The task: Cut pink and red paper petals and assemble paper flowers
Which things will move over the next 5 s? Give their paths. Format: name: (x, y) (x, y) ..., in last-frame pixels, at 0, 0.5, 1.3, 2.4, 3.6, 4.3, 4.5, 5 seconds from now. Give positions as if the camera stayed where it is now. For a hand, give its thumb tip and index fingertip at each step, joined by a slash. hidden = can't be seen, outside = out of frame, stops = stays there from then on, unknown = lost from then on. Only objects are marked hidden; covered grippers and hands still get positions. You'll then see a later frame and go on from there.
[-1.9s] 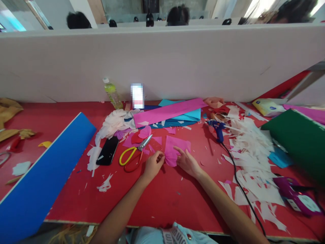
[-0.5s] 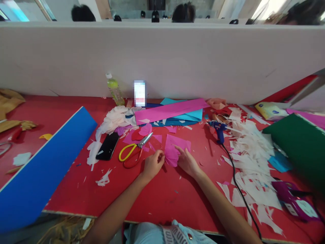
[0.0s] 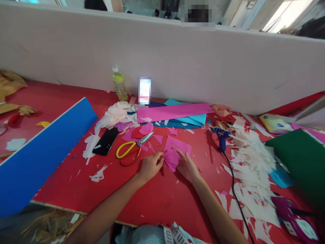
pleated pink paper petal: (171, 159) (171, 160) (171, 159) (168, 162) (166, 163) (167, 163) (167, 164) (167, 161)
pleated pink paper petal: (146, 128) (146, 128) (146, 128) (146, 128) (148, 128) (152, 142) (153, 151) (155, 154)
left hand: (161, 159)/(163, 158) (161, 160)/(164, 158) (161, 159)/(162, 158) (159, 161)/(159, 163) (145, 134)/(147, 130) (152, 148)/(151, 150) (156, 161)/(154, 162) (152, 165)/(159, 161)
right hand: (184, 151)/(172, 148) (184, 151)/(172, 148) (184, 150)/(172, 147) (183, 156)/(178, 153) (166, 166)/(163, 157) (171, 161)/(166, 155) (171, 161)/(166, 156) (167, 165)/(167, 164)

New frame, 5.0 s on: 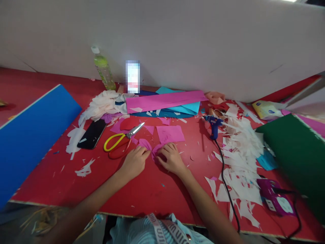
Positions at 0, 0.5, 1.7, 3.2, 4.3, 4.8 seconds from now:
left hand: (143, 157)/(150, 153) (143, 158)/(150, 154) (143, 158)/(151, 154) (139, 168)/(150, 153) stops
right hand: (157, 156)/(157, 155) (159, 154)/(158, 156) (159, 153)/(157, 155) (172, 154)/(167, 151) (207, 133)/(212, 136) (208, 131)/(211, 135)

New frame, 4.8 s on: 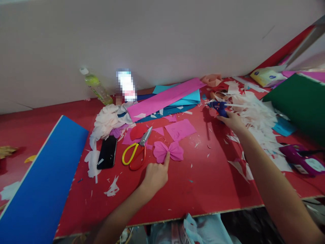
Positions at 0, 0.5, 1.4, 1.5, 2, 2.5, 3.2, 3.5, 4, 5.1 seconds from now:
pleated pink paper petal: (176, 151) (185, 156) (180, 154) stops
blue hot glue gun: (220, 106) (225, 108) (205, 141) (207, 140) (210, 137) (196, 146) (189, 149) stops
small white paper scrap: hidden hidden (175, 139) (176, 139) (178, 142) (141, 131) stops
left hand: (160, 170)/(167, 153) (165, 175)/(177, 159) (149, 164)/(155, 158) (151, 159)/(157, 153) (172, 143)/(173, 144) (144, 138)/(142, 140) (154, 156)/(155, 151) (154, 156)/(155, 151) (157, 158)/(159, 154) (158, 158)/(161, 154)
right hand: (216, 116)/(220, 119) (218, 122)/(219, 118) (200, 152)/(196, 150) (201, 151)/(198, 150) (204, 148)/(202, 149) (194, 157)/(189, 152) (188, 159)/(181, 154) (189, 159)/(182, 156) (186, 158)/(180, 154) (185, 157)/(178, 152)

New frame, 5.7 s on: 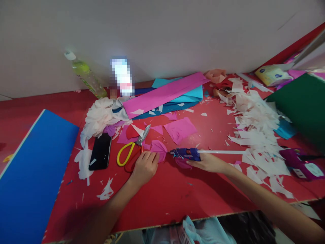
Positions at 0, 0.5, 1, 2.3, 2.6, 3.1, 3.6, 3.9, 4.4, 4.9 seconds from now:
pleated pink paper petal: (183, 164) (183, 164) (183, 164) (183, 164) (183, 164) (182, 157) (181, 158) (177, 155) stops
blue hot glue gun: (188, 154) (188, 153) (188, 155) hidden (223, 115) stops
left hand: (157, 160)/(160, 155) (157, 160)/(160, 155) (156, 160)/(160, 155) (156, 160)/(159, 155) (155, 160)/(159, 155) (157, 162)/(162, 156) (155, 161)/(162, 156) (155, 161)/(162, 156) (155, 162)/(162, 156) (136, 152)/(134, 144)

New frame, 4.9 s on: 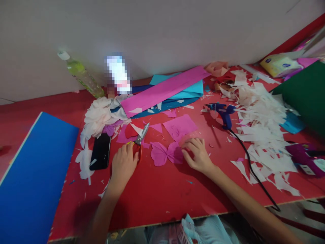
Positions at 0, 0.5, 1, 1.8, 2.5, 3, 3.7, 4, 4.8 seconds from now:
scissors with yellow and red handles: (136, 144) (130, 151) (141, 170) (140, 169) (140, 168) (141, 168) (141, 169) (130, 155) (131, 148)
left hand: (135, 151)/(133, 143) (127, 161)/(125, 156) (133, 179)/(134, 168) (133, 178)/(136, 167) (133, 176)/(137, 167) (135, 177)/(137, 167) (135, 177)/(138, 166) (127, 164)/(126, 155) (163, 148)/(163, 147)
right hand: (184, 150)/(182, 150) (189, 145)/(187, 147) (188, 147)/(186, 148) (183, 153)/(181, 153) (178, 159)/(181, 160) (178, 159)/(181, 160) (179, 159)/(181, 161) (180, 155)/(179, 155) (192, 144)/(188, 145)

